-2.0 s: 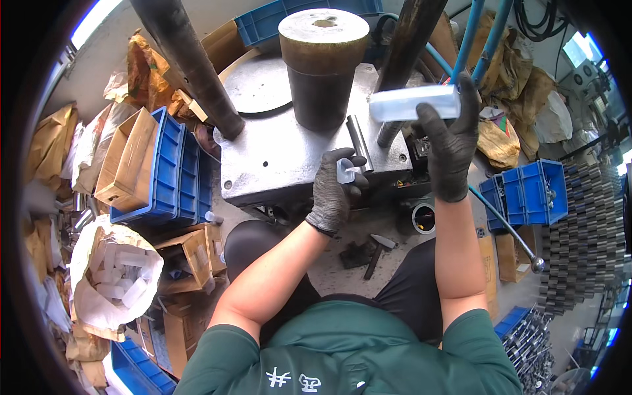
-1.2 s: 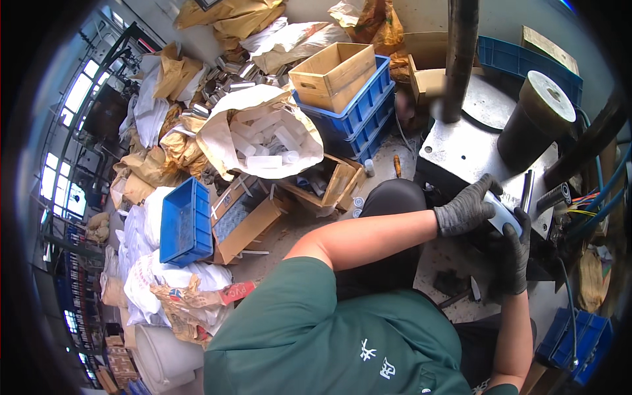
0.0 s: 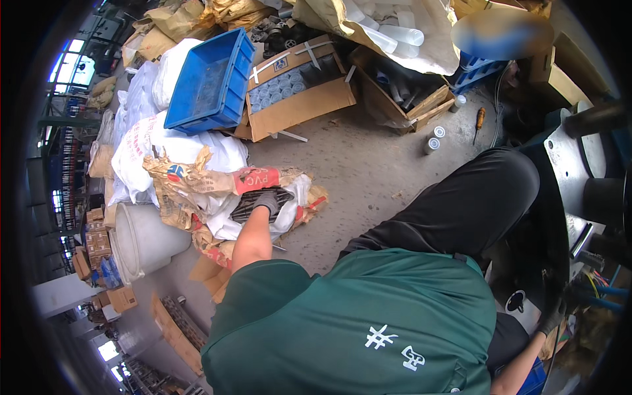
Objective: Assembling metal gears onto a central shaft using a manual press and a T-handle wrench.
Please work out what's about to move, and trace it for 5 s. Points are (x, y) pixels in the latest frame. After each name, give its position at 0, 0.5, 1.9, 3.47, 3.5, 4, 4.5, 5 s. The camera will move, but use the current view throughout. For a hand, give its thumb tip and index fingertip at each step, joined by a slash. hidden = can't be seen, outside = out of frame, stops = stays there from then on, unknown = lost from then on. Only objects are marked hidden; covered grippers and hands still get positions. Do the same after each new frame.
steel shaft with collar: hidden hidden (606, 195) (505, 370) (496, 378) (421, 372) (442, 366) (429, 361)
left hand: (276, 199)/(277, 196) (284, 197)/(283, 197) (616, 201)/(621, 175) (524, 267)/(525, 265) (524, 267)/(524, 264) (501, 237)/(505, 240) (499, 231)/(502, 228) (493, 222)/(497, 220)
right hand: (558, 298)/(560, 295) (546, 299)/(545, 300) (593, 267)/(600, 267) (510, 359)/(504, 356) (502, 369)/(496, 367) (424, 383)/(422, 378) (449, 364)/(443, 363) (438, 354)/(426, 362)

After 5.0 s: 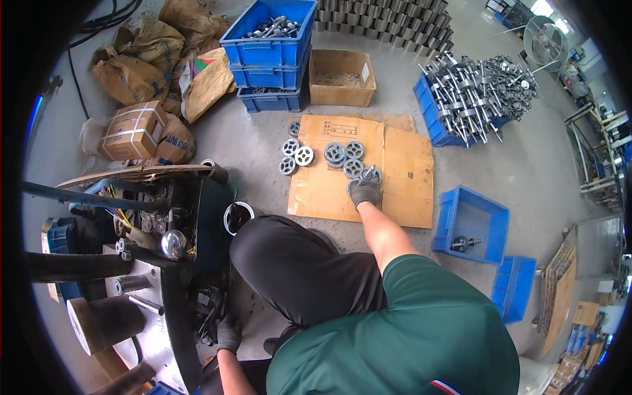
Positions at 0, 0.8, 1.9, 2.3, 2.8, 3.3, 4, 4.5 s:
steel shaft with collar: (368, 175) (359, 151) (356, 194) (354, 191) (341, 169) (340, 169) (353, 173) (381, 174)
spoked metal gear: (355, 188) (363, 189) hidden hidden hidden hidden (362, 204) (376, 209)
right hand: (354, 180)/(372, 174) (353, 183)/(357, 185) (357, 199)/(355, 185) (355, 198)/(356, 194) (354, 189)/(358, 188) (357, 190)/(360, 188) (355, 190)/(359, 188) (361, 189)/(367, 185)

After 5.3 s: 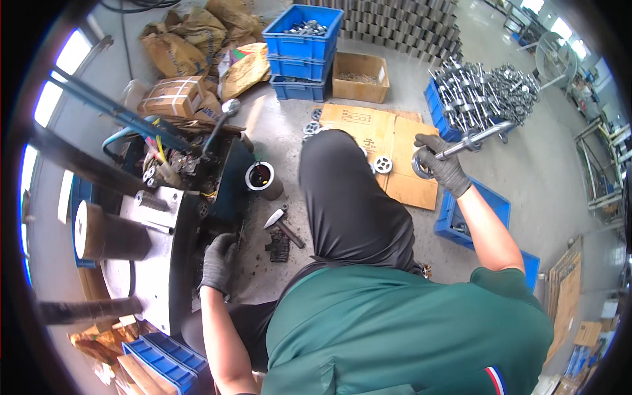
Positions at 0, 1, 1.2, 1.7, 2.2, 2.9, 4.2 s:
steel shaft with collar: (466, 143) (222, 222) (223, 224) (219, 228) (199, 229) (88, 250) (54, 202)
spoked metal gear: (425, 165) (280, 244) (283, 242) (278, 244) (249, 240) (121, 246) (89, 216)
long steel sleeve tube: (157, 226) (157, 226) (157, 226) (157, 226) (161, 225) (50, 242) hidden
blue press lever with ball knob: (217, 128) (217, 136) (231, 128) (229, 130) (230, 130) (224, 135) (236, 139)
left hand: (235, 247)/(234, 239) (257, 227)/(266, 223) (257, 227)/(265, 219) (252, 229)/(261, 220) (227, 225)/(236, 226) (110, 239)/(109, 237) (71, 202)/(73, 205)
right hand: (421, 153)/(418, 140) (216, 126)/(210, 125) (240, 111)/(239, 110) (249, 120)/(233, 118) (242, 123)/(236, 122) (234, 133)/(217, 126) (263, 148)/(256, 144)

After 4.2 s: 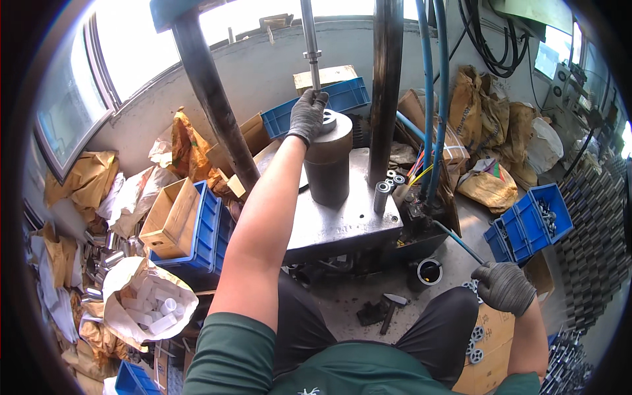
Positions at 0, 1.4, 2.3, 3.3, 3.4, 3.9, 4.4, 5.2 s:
steel shaft with collar: (314, 69) (315, 73) (314, 76) (317, 81) (316, 81) (315, 81) (317, 81) (319, 85)
long steel sleeve tube: (308, 25) (306, 21) (304, 28) (307, 36) (306, 36) (307, 38) (312, 48) (318, 59)
blue press lever with ball knob: (464, 247) (461, 261) (469, 242) (464, 256) (464, 251) (464, 257) (460, 257) (469, 200)
left hand: (326, 94)/(322, 97) (310, 54)/(317, 51) (308, 57)/(318, 55) (311, 59)/(319, 57) (311, 60)/(318, 59) (310, 63)/(319, 59) (316, 90)/(321, 94) (317, 92)/(325, 98)
right hand: (481, 286)/(478, 276) (470, 310)/(471, 307) (489, 261)/(482, 242) (473, 305)/(473, 295) (477, 294)/(473, 282) (475, 307)/(475, 301) (471, 312)/(475, 309) (496, 144)/(504, 110)

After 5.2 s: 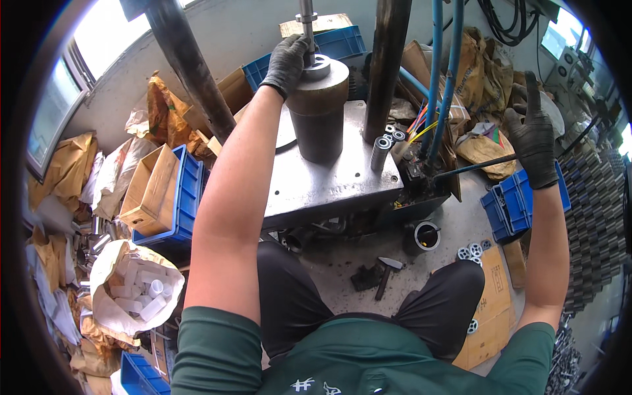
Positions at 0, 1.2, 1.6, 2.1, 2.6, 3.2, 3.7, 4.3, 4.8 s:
long steel sleeve tube: (306, 6) (306, 13) (304, 17) hidden hidden hidden (302, 11) outside outside
blue press lever with ball knob: (480, 165) (466, 222) (466, 214) (466, 214) (469, 219) (474, 202) (474, 154) (472, 156) (466, 161)
left hand: (305, 37)/(315, 44) (303, 40)/(312, 40) (303, 44)/(311, 41) (303, 43)/(313, 43) (304, 42)/(315, 42) (306, 44)/(314, 45) (299, 30)/(308, 43) (295, 32)/(300, 33) (371, 157)/(378, 143)
right hand: (514, 109)/(524, 75) (478, 282)/(478, 276) (484, 260)/(483, 247) (486, 264)/(481, 254) (488, 266)/(483, 257) (509, 214)/(503, 203) (479, 83)/(505, 58) (496, 95)/(495, 93) (496, 98)/(495, 98)

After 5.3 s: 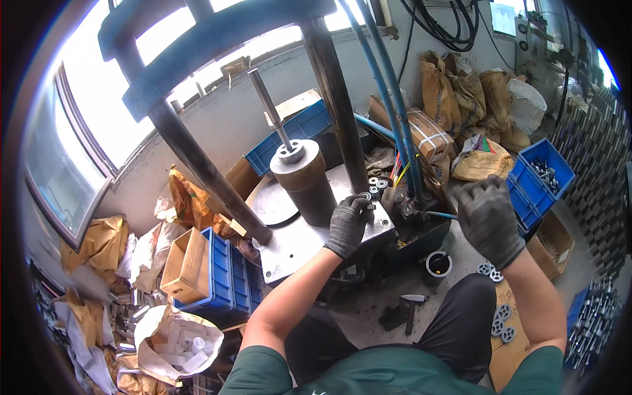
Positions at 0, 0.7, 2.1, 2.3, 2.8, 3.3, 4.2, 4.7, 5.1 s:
steel shaft with collar: (281, 132) (281, 132) (283, 132) (289, 125) (292, 128) (302, 126) stops
spoked metal gear: (290, 152) (290, 152) (290, 129) (295, 127) (297, 128) (306, 112) (305, 114) stops
long steel sleeve tube: (264, 96) (264, 96) (225, 97) (234, 85) (238, 82) (276, 55) (273, 58) stops
blue press lever with ball knob: (449, 216) (468, 229) (441, 219) (463, 224) (445, 188) (455, 195) (466, 228) (464, 235) (465, 235)
small ball bearing: (364, 197) (406, 258) (311, 151) stops
left hand: (369, 211)/(367, 205) (332, 182)/(326, 169) (251, 106)/(270, 114) (258, 100)/(274, 108) (258, 97)/(275, 106) (285, 76)/(298, 93) stops
right hand: (464, 207)/(461, 193) (401, 269)/(405, 260) (430, 243)/(434, 233) (477, 247)/(482, 235) (426, 142)/(450, 134) (455, 151)/(460, 151) (485, 259)/(484, 253) (482, 277)/(480, 270) (483, 278)/(483, 272)

